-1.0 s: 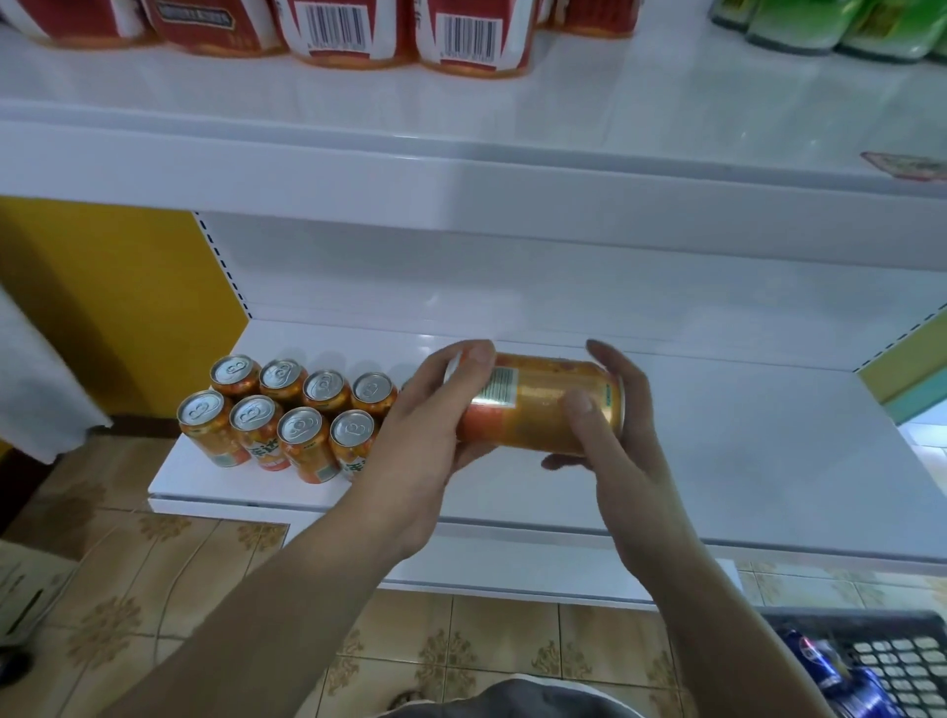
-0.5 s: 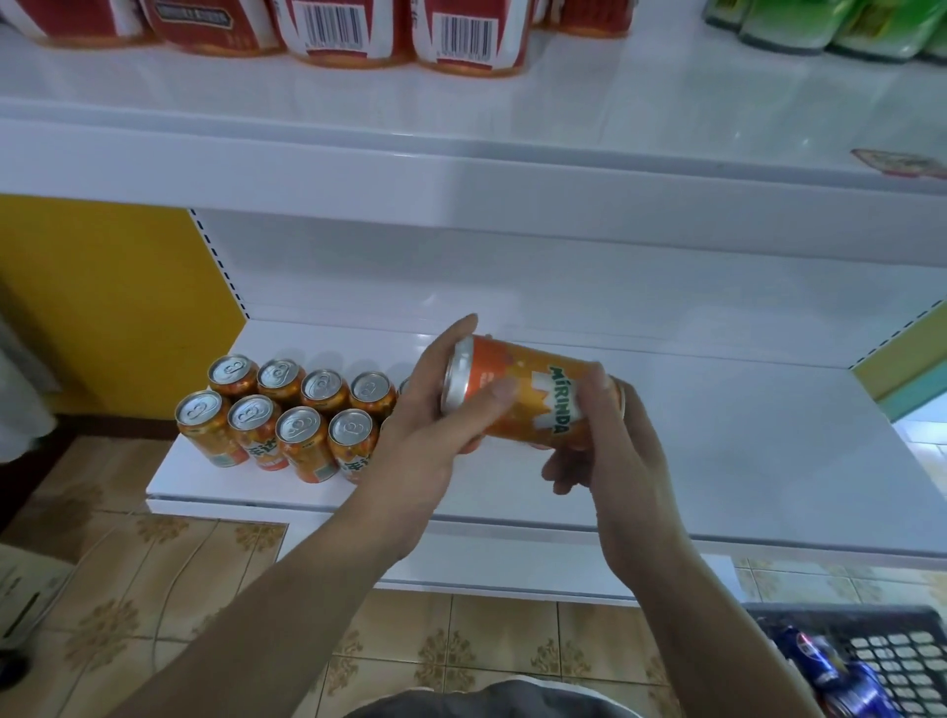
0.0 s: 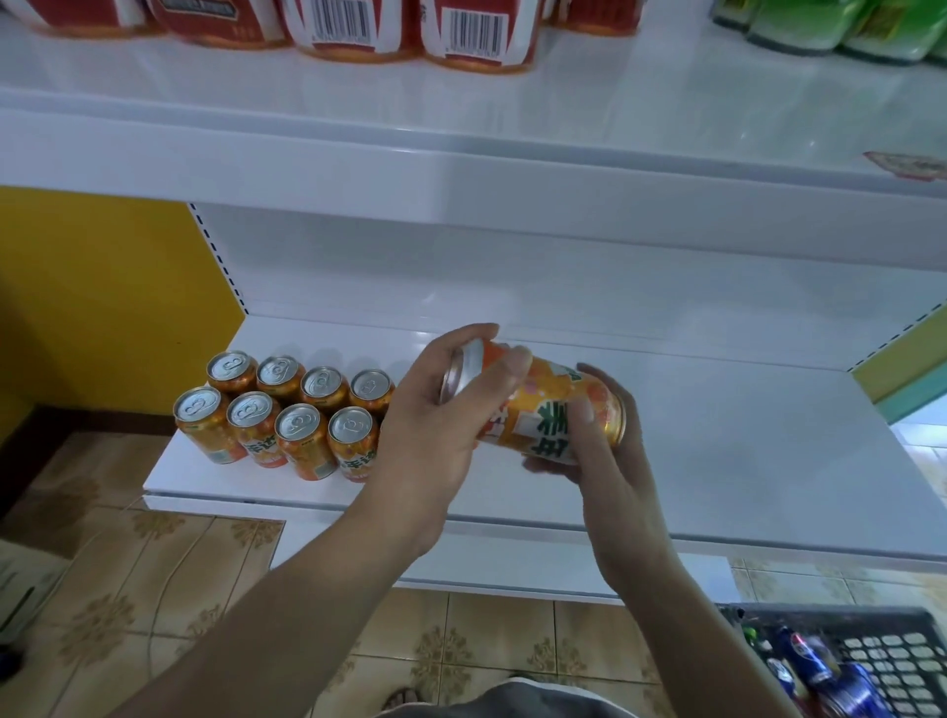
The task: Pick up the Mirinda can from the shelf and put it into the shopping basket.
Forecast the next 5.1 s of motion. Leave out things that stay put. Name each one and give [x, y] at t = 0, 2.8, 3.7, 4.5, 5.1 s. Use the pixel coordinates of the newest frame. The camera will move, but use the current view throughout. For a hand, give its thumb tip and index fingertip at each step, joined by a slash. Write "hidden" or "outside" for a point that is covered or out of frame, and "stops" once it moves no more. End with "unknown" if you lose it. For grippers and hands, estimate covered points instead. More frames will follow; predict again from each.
orange Mirinda can: [533, 404] outside outside outside hidden
left hand: [534, 361]/[509, 324] outside outside outside outside
right hand: [566, 396]/[564, 372] outside outside outside outside/[927, 699]

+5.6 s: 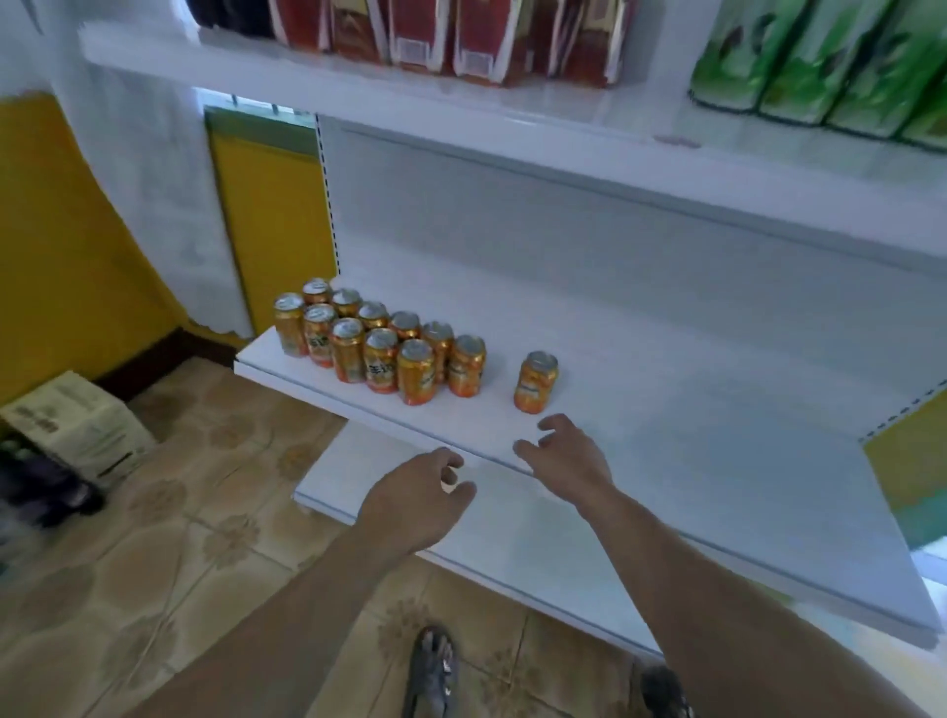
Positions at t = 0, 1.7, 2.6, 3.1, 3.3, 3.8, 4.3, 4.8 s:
orange Mirinda can: [466, 366] [485, 314] [498, 324] [488, 304] [486, 313] [483, 312] [498, 316] [491, 316]
left hand: [477, 476]/[464, 460] [454, 311]/[450, 252] [472, 305]/[473, 215] [433, 219]/[447, 240] [443, 235]/[450, 218] [434, 230]/[451, 239] [457, 226]/[465, 235] [468, 233]/[461, 223]
right hand: [515, 440]/[535, 424] [407, 263]/[457, 224] unknown

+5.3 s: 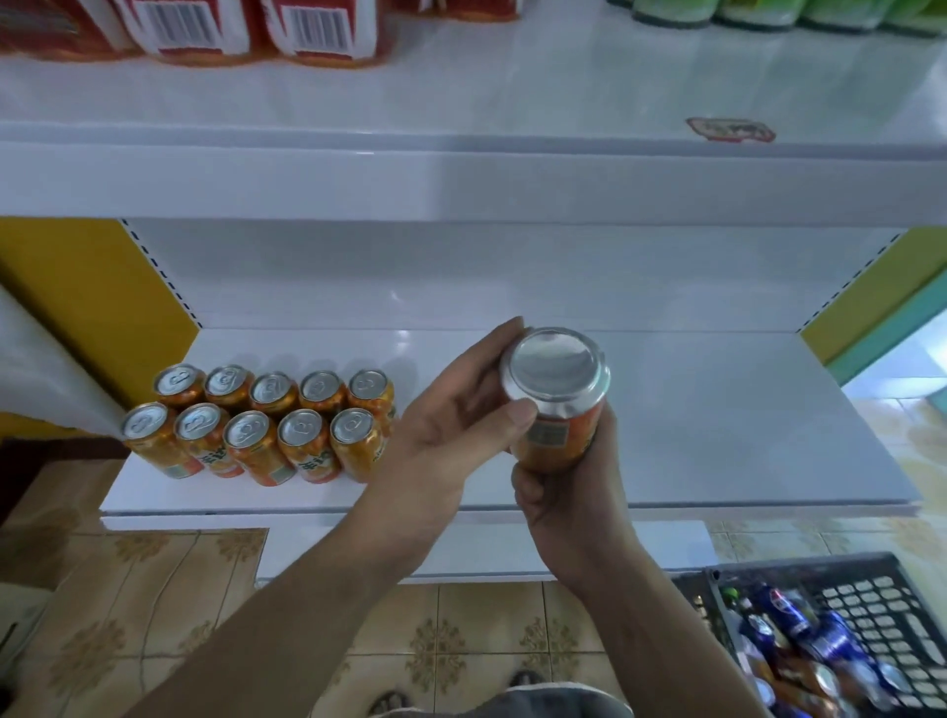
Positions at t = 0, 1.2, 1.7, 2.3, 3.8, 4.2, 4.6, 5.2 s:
orange Mirinda can: [555, 400] [773, 691] outside outside [800, 673] stops
left hand: [518, 416]/[521, 334] outside/[872, 715] outside [943, 686]/outside [820, 694]/[774, 663] [580, 595]/[537, 575] [375, 468]/[359, 469] [320, 494]/[315, 474]
right hand: [582, 385]/[526, 409] [836, 677]/[744, 656] outside outside [801, 620]/[786, 590] [575, 512]/[570, 485] [360, 453]/[381, 414] [329, 473]/[358, 423]

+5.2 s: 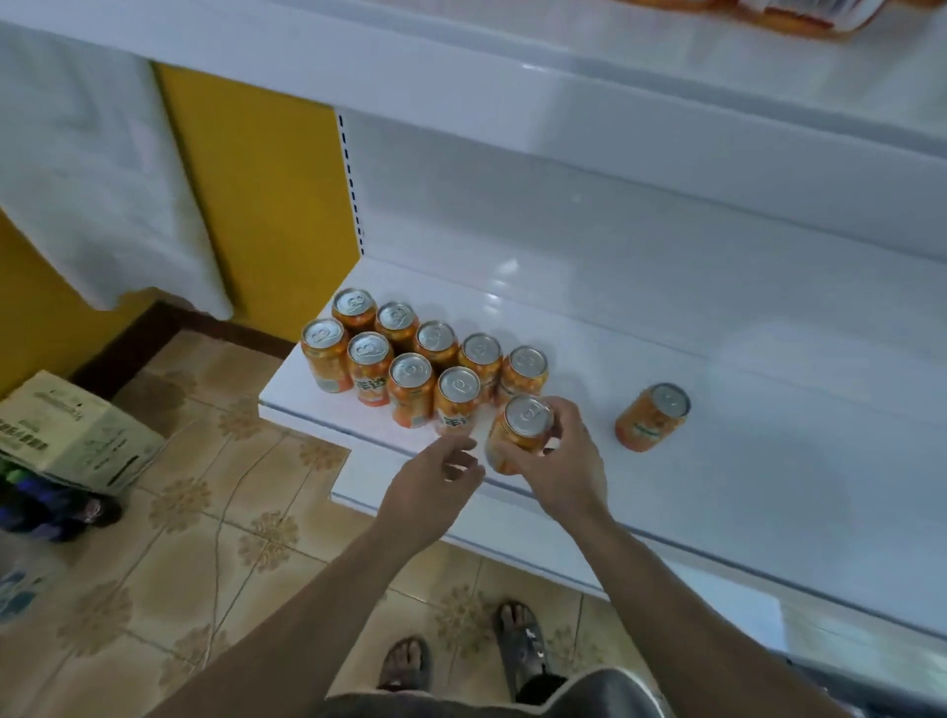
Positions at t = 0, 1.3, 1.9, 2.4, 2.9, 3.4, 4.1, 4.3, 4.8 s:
orange Mirinda can: [519, 434] [736, 465] [806, 485] [758, 451] [749, 469] [731, 463] [783, 503] [815, 559] outside
left hand: [481, 460]/[474, 437] [820, 566]/[768, 379] [888, 598]/[869, 410] [818, 485]/[702, 385] [763, 463]/[719, 396] [681, 419]/[711, 458] [847, 559]/[816, 447] [887, 626]/[850, 513] outside
right hand: [495, 444]/[532, 404] [788, 454]/[711, 429] [811, 450]/[775, 460] [859, 476]/[807, 439] [841, 502]/[854, 434] [803, 516]/[854, 423] [783, 563]/[884, 463] [804, 620]/[907, 549] outside

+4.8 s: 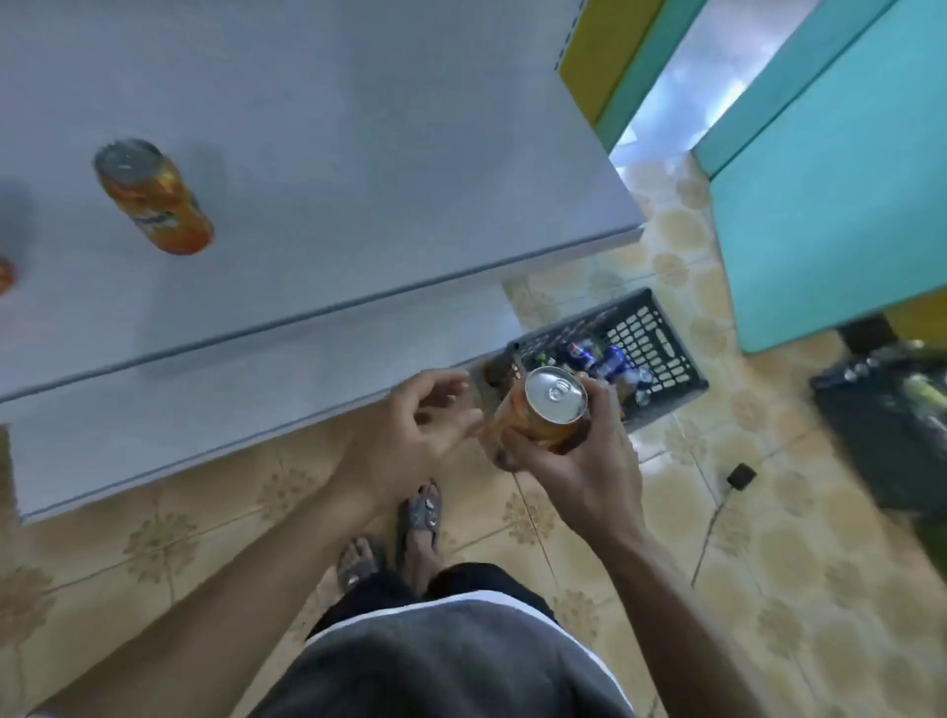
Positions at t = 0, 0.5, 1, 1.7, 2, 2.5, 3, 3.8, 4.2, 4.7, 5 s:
orange Mirinda can: [539, 413] [691, 449] [628, 407] [614, 414] hidden hidden hidden hidden hidden hidden hidden
left hand: [485, 413]/[477, 381] [618, 451]/[611, 442] [627, 422]/[620, 421] [609, 410]/[599, 407] [594, 418]/[575, 407] [190, 690]/[153, 635] outside outside unknown
right hand: [496, 440]/[554, 386] [672, 454]/[703, 424] [620, 411]/[638, 399] [611, 413]/[621, 402] [599, 401]/[600, 380] [151, 548]/[163, 443] outside outside unknown

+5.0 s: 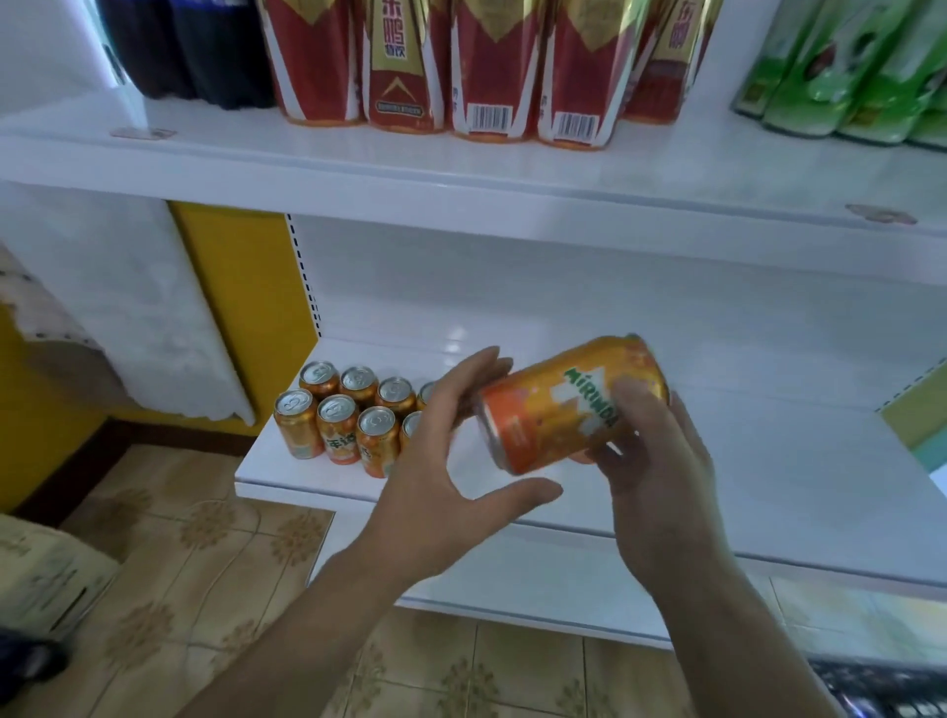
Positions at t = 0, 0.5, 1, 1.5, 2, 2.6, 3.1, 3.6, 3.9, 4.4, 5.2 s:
orange Mirinda can: [571, 404] [587, 434] [547, 405] [540, 412] [551, 416] [554, 424] [546, 425] [560, 431] [522, 434] [587, 517] outside
left hand: [555, 486]/[505, 352] [596, 484]/[559, 356] [566, 456]/[515, 344] [527, 411]/[504, 321] [520, 397]/[504, 333] [538, 405]/[515, 344] [522, 386]/[514, 346] [518, 429]/[533, 357] [504, 447]/[506, 363] [597, 526]/[601, 427] outside
right hand: [604, 387]/[602, 360] [582, 406]/[535, 409] [590, 394]/[525, 393] [602, 398]/[549, 384] [593, 392]/[564, 387] [601, 400]/[570, 394] [576, 403]/[573, 383] [567, 409]/[512, 429] [557, 407]/[493, 435] [661, 493]/[592, 511] outside

